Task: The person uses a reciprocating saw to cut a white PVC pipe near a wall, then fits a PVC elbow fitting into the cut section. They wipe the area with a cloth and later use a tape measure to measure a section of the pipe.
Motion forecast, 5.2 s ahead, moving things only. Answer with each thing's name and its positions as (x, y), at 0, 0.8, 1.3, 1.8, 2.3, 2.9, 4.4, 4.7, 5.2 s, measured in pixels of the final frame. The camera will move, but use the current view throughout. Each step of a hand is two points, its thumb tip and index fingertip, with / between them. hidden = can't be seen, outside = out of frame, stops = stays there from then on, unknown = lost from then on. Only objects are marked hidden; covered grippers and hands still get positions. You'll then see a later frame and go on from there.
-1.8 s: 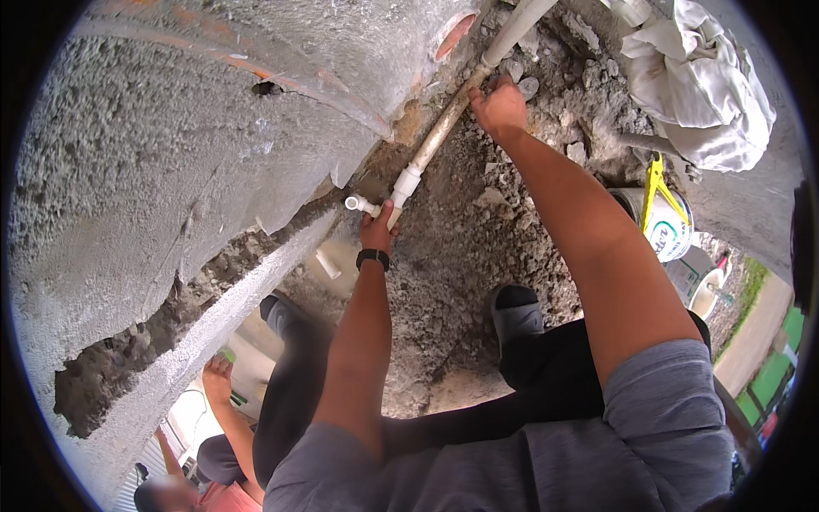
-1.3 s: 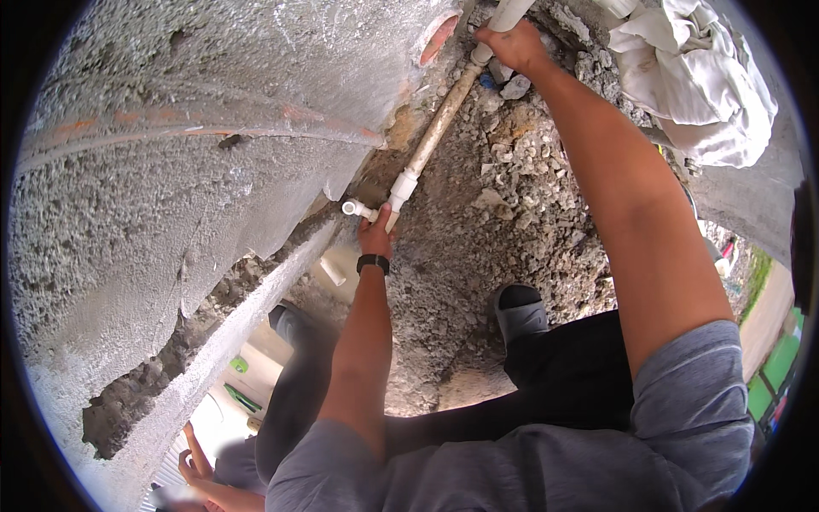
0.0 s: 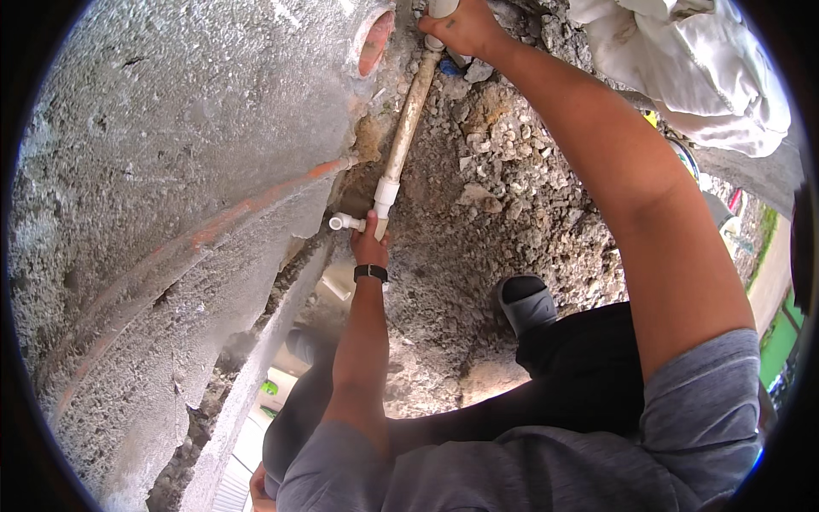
right hand: (419, 25)/(431, 13) (421, 22)/(428, 9) (419, 24)/(432, 11) (423, 18)/(440, 18) (426, 18)/(441, 19) (427, 18)/(439, 15) (427, 19)/(444, 11) (427, 18)/(443, 11) (425, 17)/(448, 19)

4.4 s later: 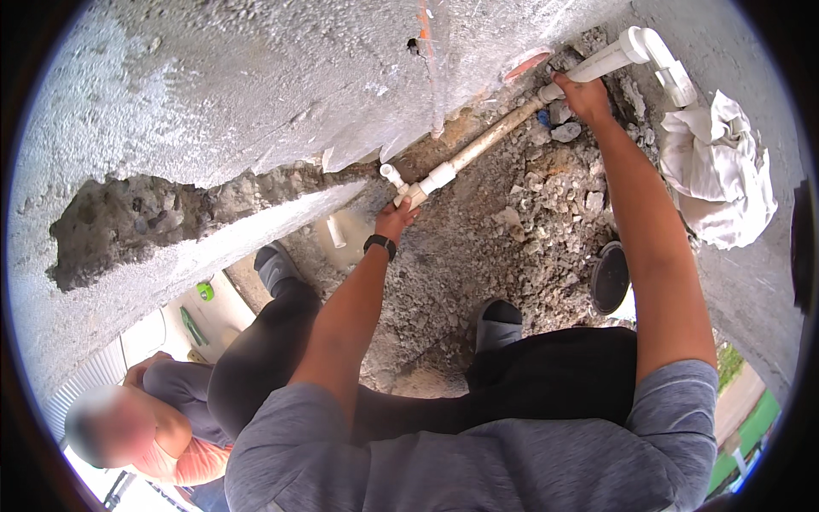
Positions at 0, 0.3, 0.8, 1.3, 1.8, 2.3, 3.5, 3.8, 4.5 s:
right hand: (553, 76)/(565, 79) (554, 75)/(564, 78) (554, 74)/(566, 85) (554, 75)/(566, 86) (548, 73)/(563, 73) (552, 74)/(566, 78) (550, 70)/(565, 60) (551, 74)/(566, 64) (561, 76)/(583, 73)

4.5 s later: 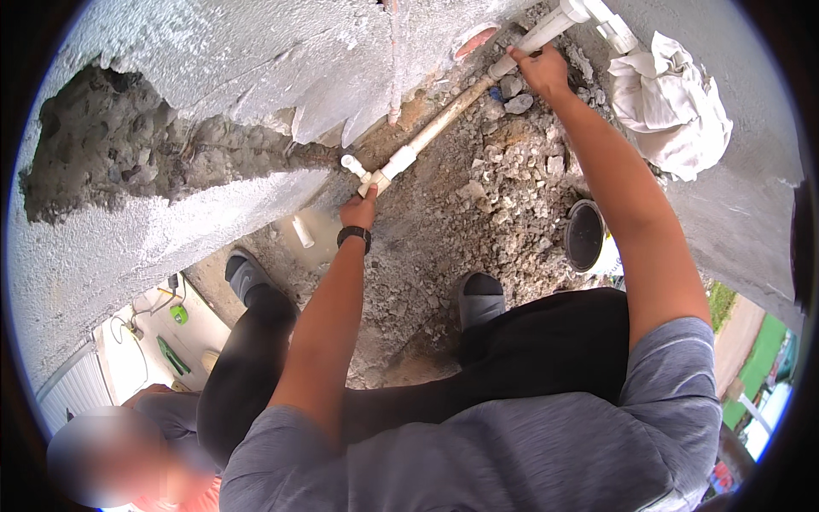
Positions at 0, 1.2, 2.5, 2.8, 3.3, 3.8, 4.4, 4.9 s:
left hand: (374, 185)/(367, 200) (382, 184)/(368, 200) (367, 176)/(371, 185) (365, 177)/(370, 182) (363, 178)/(368, 179) (356, 179)/(363, 186) (374, 188)/(360, 200) (373, 185)/(363, 200)

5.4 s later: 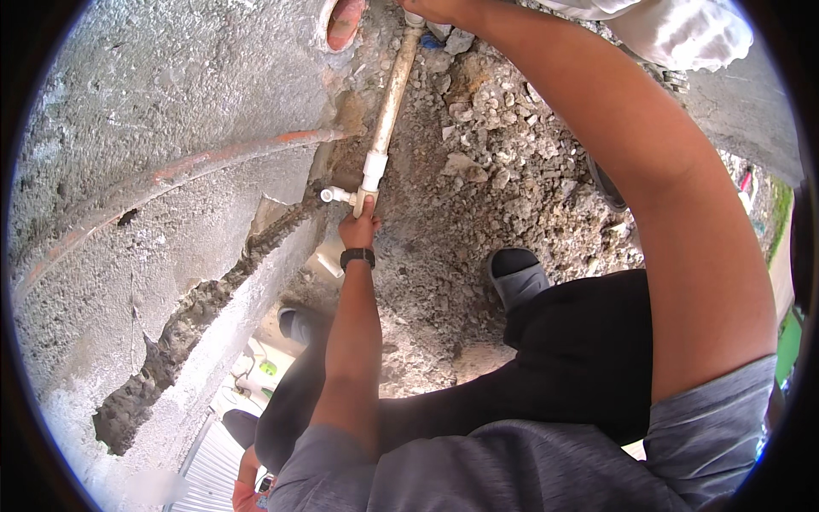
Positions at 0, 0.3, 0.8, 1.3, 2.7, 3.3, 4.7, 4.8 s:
left hand: (367, 195)/(370, 207) (370, 194)/(370, 208) (378, 191)/(375, 204) (375, 187)/(374, 201) (377, 188)/(359, 202) (382, 195)/(363, 208) (395, 223)/(381, 228) (392, 244)/(374, 247)
right hand: outside outside outside outside (424, 60)/(448, 50) (398, 120)/(402, 119) stops

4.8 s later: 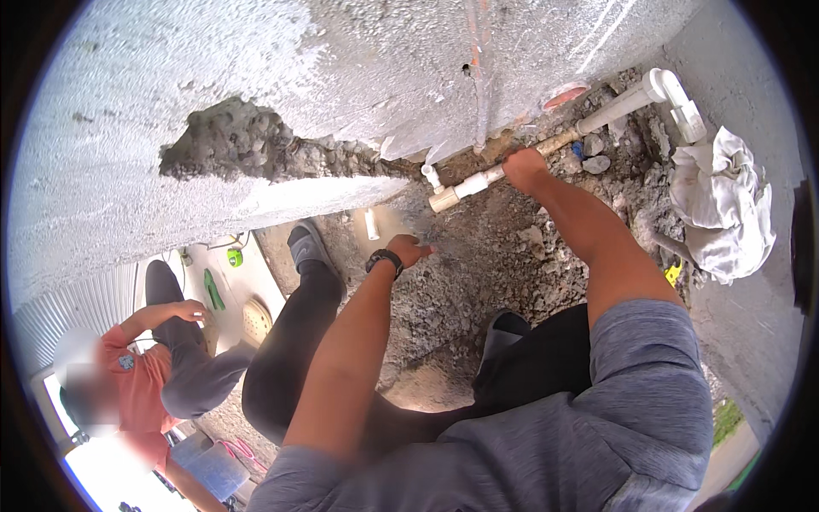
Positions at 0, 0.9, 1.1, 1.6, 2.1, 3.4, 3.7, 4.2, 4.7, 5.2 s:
white cloth: (722, 205) (722, 205) (722, 205) (722, 205) (722, 205) (722, 205) (722, 205) (722, 205) hidden (515, 313)
left hand: (434, 250)/(413, 241) (137, 295)/(127, 265) (115, 245)/(128, 229) (102, 224)/(123, 208) (125, 269)/(136, 232) (124, 228)/(136, 246) (134, 222)/(139, 237) (215, 253)/(199, 233) (399, 302)/(408, 238) (583, 313)/(584, 279)
right hand: (515, 171)/(516, 171) (512, 164)/(514, 165) (515, 164)/(518, 165) (519, 166)/(523, 165) (520, 162)/(524, 162) (519, 224)/(527, 210) (618, 268)/(621, 253) (732, 248)/(735, 252) unknown

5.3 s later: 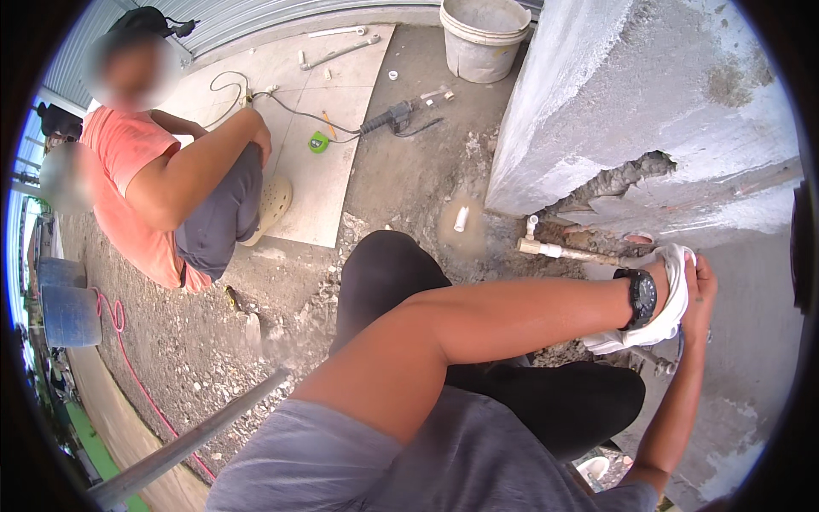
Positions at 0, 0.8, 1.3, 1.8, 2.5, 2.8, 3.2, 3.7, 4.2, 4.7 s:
white cloth: (655, 305) (646, 253) (679, 259) (651, 252) (651, 254) (629, 274) (556, 324) (333, 371) (130, 271) (83, 213)
left hand: (658, 311)/(661, 296) (681, 232)/(679, 245) (693, 193)/(682, 198) (683, 226)/(688, 231) (660, 268)/(651, 244) (643, 273)/(632, 267) (547, 271)/(540, 318) (310, 339)/(322, 332) (150, 253)/(174, 256) (67, 204)/(75, 206)
right hand: (684, 262)/(676, 263) (662, 232)/(653, 222) (711, 242)/(700, 227) (680, 227)/(676, 220) (650, 264)/(634, 256) (631, 265)/(624, 270) (550, 287)/(547, 317) (323, 294)/(353, 300) (59, 231)/(98, 208) (124, 22)/(147, 10)

